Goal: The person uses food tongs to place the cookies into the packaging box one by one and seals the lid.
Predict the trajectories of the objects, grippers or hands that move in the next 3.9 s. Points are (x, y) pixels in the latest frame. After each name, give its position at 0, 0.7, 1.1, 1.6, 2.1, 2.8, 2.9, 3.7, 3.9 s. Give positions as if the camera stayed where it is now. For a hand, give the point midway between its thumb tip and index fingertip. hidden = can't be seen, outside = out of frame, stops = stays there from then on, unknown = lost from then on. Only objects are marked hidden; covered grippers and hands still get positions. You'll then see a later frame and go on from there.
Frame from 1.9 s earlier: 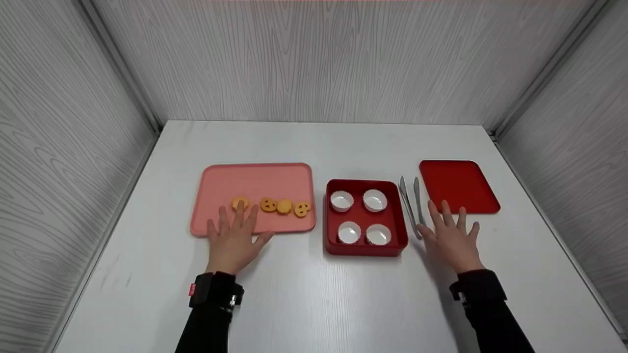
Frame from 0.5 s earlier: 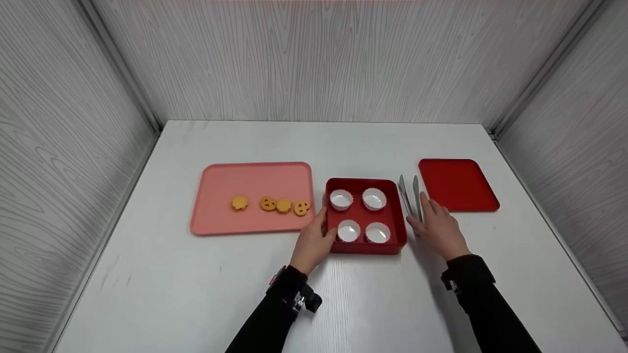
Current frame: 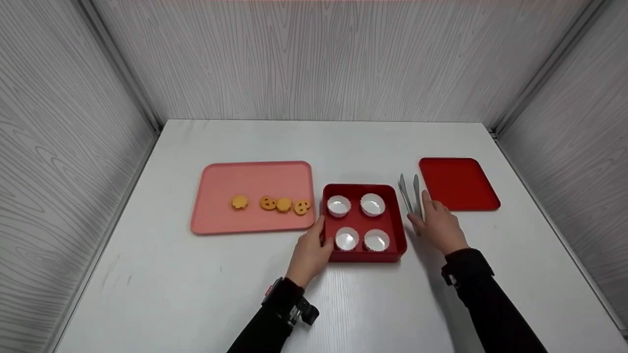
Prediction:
red square packaging box: (363, 223) (358, 243) (359, 251) (358, 257) stops
left hand: (323, 221) (316, 242) (315, 252) (315, 258) (313, 263) (305, 256) (302, 254) (249, 220) (229, 213)

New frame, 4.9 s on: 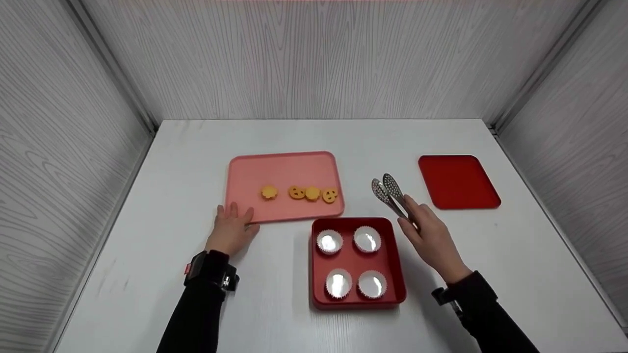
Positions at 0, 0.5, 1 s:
pink tray: (284, 187) (314, 188) (327, 189)
round chocolate chip cookie: (330, 196) (358, 200) (372, 201)
plain scalloped cookie: (312, 194) (342, 198) (355, 198)
round chocolate chip cookie: (296, 192) (326, 195) (339, 196)
left hand: (250, 212) (279, 209) (294, 208)

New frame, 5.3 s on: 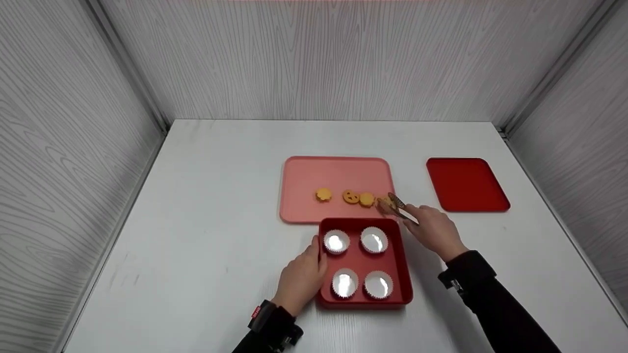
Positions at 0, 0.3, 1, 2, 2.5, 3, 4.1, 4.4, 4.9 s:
metal food tongs: (403, 212) (406, 212) (398, 245) (394, 250) (395, 249) (398, 236) (388, 209) (385, 207) (383, 205)
round chocolate chip cookie: (386, 202) (387, 199) (378, 233) (374, 237) (372, 243) stops
right hand: (399, 213) (403, 213) (400, 246) (395, 249) (396, 248) (397, 236) (386, 209) (383, 207) (378, 205)

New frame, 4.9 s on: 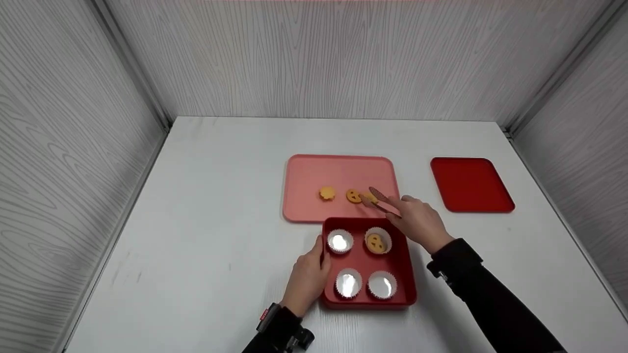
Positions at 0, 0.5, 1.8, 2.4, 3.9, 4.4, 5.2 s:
metal food tongs: (388, 205) (389, 206) (394, 204) (398, 207) (375, 241) (367, 245) (363, 245)
plain scalloped cookie: (370, 198) (371, 197) (380, 192) (383, 190) (357, 223) (349, 229) (344, 232)
right hand: (382, 205) (381, 205) (390, 206) (394, 207) (376, 244) (367, 246) (365, 248)

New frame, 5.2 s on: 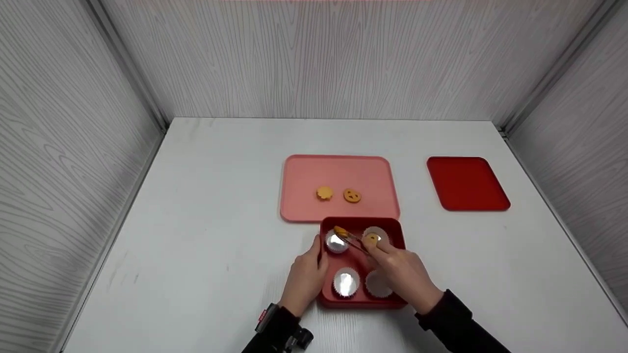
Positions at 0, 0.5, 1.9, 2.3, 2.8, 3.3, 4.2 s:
metal food tongs: (360, 244) (360, 244) (362, 243) (371, 233) (376, 224) (381, 212) (375, 203)
right hand: (362, 247) (359, 246) (365, 247) (372, 237) (379, 226) (383, 215) (374, 204)

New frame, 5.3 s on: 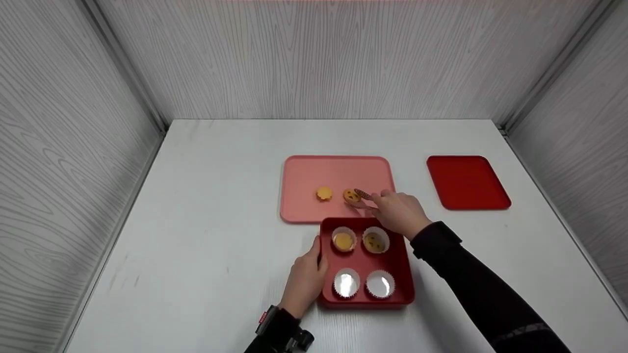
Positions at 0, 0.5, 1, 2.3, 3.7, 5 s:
metal food tongs: (370, 201) (370, 199) (371, 198) (379, 206) (396, 240) (404, 279)
round chocolate chip cookie: (351, 195) (352, 195) (354, 190) (358, 191) (370, 226) (379, 278)
right hand: (369, 204) (369, 202) (372, 200) (383, 208) (404, 243) (419, 276)

